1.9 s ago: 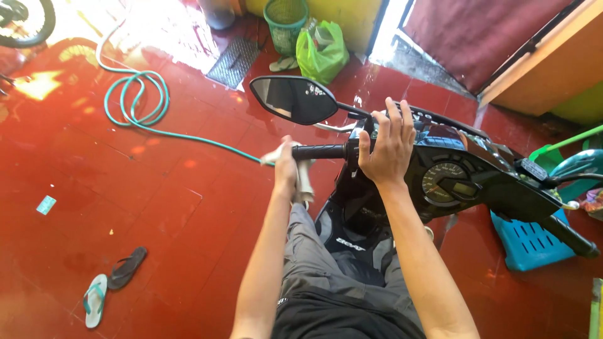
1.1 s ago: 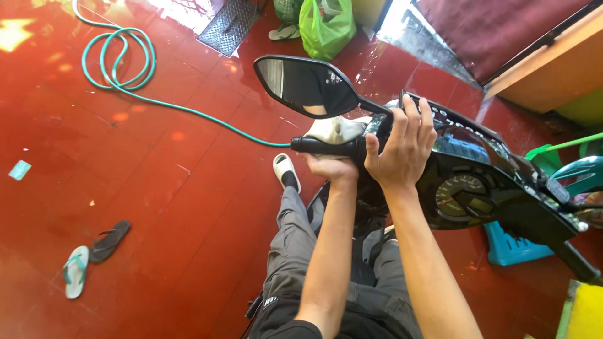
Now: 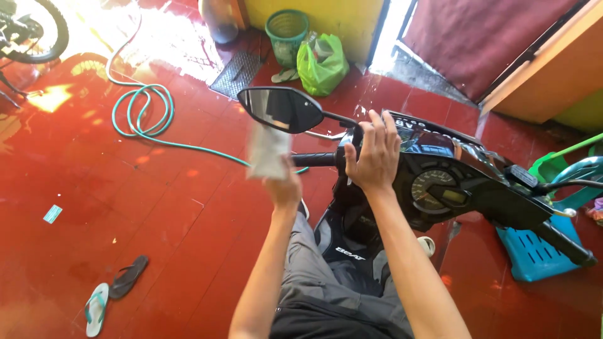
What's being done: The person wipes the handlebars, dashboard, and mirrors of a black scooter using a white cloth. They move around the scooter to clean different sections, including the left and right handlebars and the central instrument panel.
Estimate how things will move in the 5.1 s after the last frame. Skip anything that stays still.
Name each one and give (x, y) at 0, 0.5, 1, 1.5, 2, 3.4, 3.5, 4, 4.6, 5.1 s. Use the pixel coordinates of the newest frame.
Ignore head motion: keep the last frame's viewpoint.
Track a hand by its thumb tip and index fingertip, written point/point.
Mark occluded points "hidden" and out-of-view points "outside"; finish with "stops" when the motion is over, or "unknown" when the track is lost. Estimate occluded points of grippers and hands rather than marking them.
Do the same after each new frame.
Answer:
white cloth: (269, 153) (322, 219) (359, 268) (474, 308) (499, 308) (491, 242) (479, 245) (567, 252) (423, 287) (488, 157)
left hand: (283, 160)/(281, 147) (330, 224)/(332, 219) (357, 250)/(363, 251) (564, 312)/(508, 288) (529, 183)/(512, 158) (521, 178)/(497, 163) (520, 181)/(494, 166) (510, 177)/(494, 168) (522, 145)/(518, 149) (463, 129)/(450, 130)
right hand: (343, 147)/(361, 125) (345, 151)/(356, 130) (403, 250)/(366, 249) (455, 313)/(456, 292) (520, 307)/(508, 299) (525, 211)/(507, 212) (511, 221)/(497, 223) (532, 234)/(536, 241) (419, 266)/(430, 298) (498, 172)/(496, 159)

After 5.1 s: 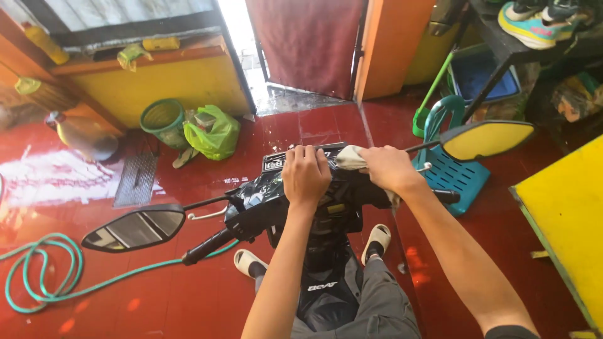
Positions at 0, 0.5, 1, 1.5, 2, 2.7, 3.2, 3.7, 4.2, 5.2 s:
white cloth: (356, 160) (360, 162) (360, 258) (377, 192) (371, 273) (371, 260) (345, 194) (379, 280) (291, 214) (290, 211)
left hand: (321, 153)/(314, 157) (322, 156)/(317, 160) (323, 151)/(318, 155) (320, 157)/(315, 162) (321, 156)/(316, 161) (318, 154)/(316, 160) (310, 148)/(311, 154) (284, 210)/(278, 201) (279, 210)/(270, 199) (277, 208)/(273, 199)
right hand: (369, 168)/(362, 158) (377, 173)/(365, 161) (353, 253)/(349, 234) (365, 203)/(381, 199) (362, 263)/(366, 257) (361, 258)/(368, 256) (338, 206)/(352, 206) (370, 273)/(371, 271) (297, 228)/(294, 208) (302, 224)/(295, 210)

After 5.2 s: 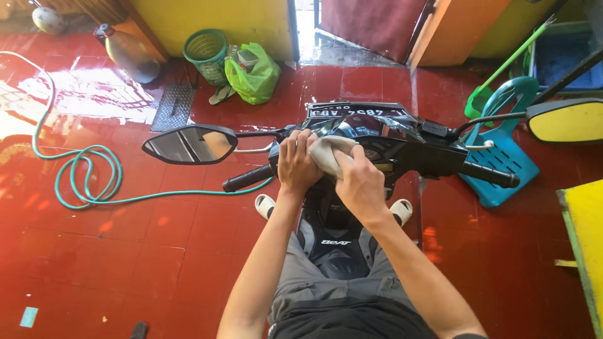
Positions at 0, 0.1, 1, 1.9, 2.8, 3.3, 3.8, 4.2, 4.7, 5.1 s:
white cloth: (330, 153) (330, 155) (385, 150) (374, 154) (380, 172) (387, 234) (386, 220) (405, 221) (399, 202) (413, 212)
left hand: (318, 147)/(315, 139) (318, 147)/(314, 138) (317, 142)/(315, 139) (324, 150)/(313, 141) (324, 136)/(318, 133) (324, 134)/(319, 132) (322, 135)/(317, 134) stops
right hand: (339, 169)/(335, 154) (337, 176)/(335, 153) (380, 171)/(391, 148) (383, 168)/(381, 152) (380, 206)/(380, 176) (388, 230)/(388, 223) (375, 228)/(387, 235) (403, 214)/(401, 212) (388, 205)/(399, 210) (399, 215)/(409, 205)

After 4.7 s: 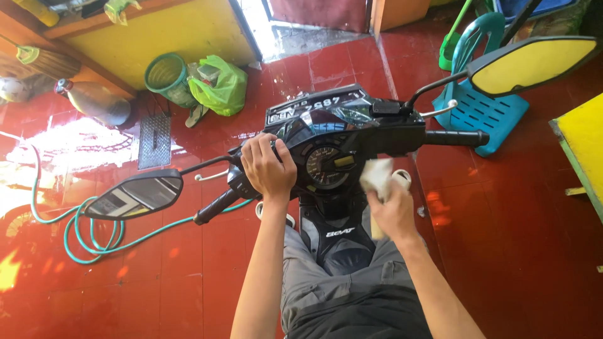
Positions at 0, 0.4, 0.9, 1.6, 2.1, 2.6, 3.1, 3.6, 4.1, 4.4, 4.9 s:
white cloth: (377, 184) (391, 191) (359, 193) (365, 201) (344, 179) (362, 206) (341, 193) (372, 145) (327, 191) (395, 197) (363, 161)
left hand: (278, 141)/(275, 140) (277, 142)/(275, 142) (277, 141)/(275, 140) (276, 138)/(275, 138) (274, 136)/(274, 137) (293, 144)/(277, 130) (299, 146)/(278, 125) (295, 149)/(276, 127) (296, 147)/(282, 122) (220, 134)/(228, 102) (300, 134)/(289, 114)
right hand: (368, 190)/(379, 192) (379, 198)/(387, 185) (347, 199)/(358, 194) (353, 205)/(360, 203) (340, 200)/(350, 195) (349, 214)/(373, 201) (333, 199)/(338, 195) (364, 160)/(362, 149) (339, 208)/(314, 183) (406, 179)/(392, 171) (364, 171)/(364, 155)

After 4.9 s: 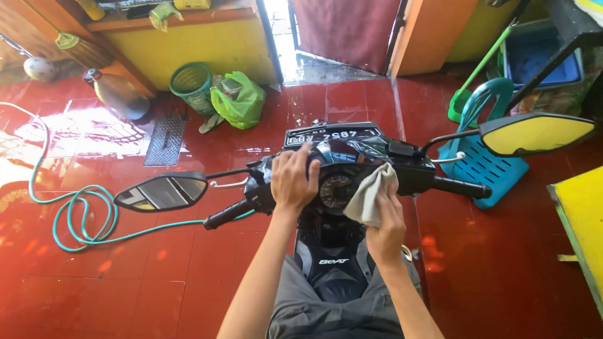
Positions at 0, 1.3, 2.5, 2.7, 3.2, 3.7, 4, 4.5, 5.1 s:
white cloth: (371, 196) (408, 173) (350, 169) (350, 201) (350, 271) (354, 261) (424, 170) (362, 164) (352, 244)
left hand: (318, 162)/(310, 143) (305, 160)/(302, 151) (304, 158)/(301, 153) (301, 158)/(300, 153) (305, 155)/(302, 152) (303, 157)/(302, 154) (304, 158)/(303, 154) (305, 161)/(305, 159) (304, 156)/(304, 155)
right hand: (371, 205)/(373, 191) (396, 184)/(400, 167) (354, 175)/(329, 158) (357, 215)/(337, 203) (368, 257)/(359, 254) (378, 252)/(362, 243) (408, 185)/(426, 167) (349, 182)/(335, 161) (382, 227)/(364, 221)

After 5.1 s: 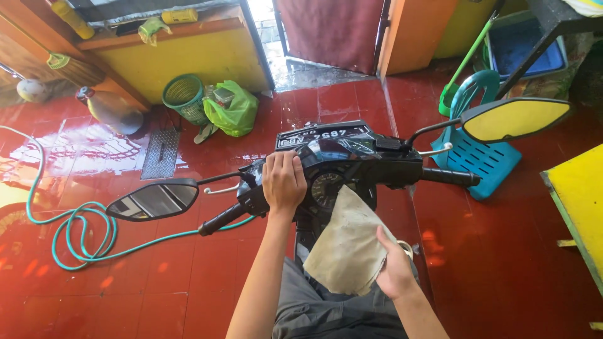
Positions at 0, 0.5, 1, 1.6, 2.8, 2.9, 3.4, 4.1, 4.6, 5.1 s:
white cloth: (349, 245) (398, 232) (380, 209) (355, 169) (340, 183) (342, 204) (389, 168) (319, 243) (291, 191) (308, 226)
left hand: (296, 159)/(296, 157) (296, 160)/(296, 157) (295, 160)/(294, 158) (293, 160)/(294, 157) (283, 171)/(276, 164) (283, 171)/(277, 164) (276, 166)/(274, 168) (276, 170)/(275, 173) (263, 199)/(265, 187) (263, 197)/(262, 185)
right hand: (378, 226)/(360, 221) (405, 233)/(416, 212) (367, 213)/(370, 217) (346, 187)/(357, 191) (344, 195)/(327, 174) (352, 216)/(334, 193) (385, 170)/(390, 159) (335, 255)/(323, 246) (295, 192)/(282, 175) (303, 226)/(288, 212)

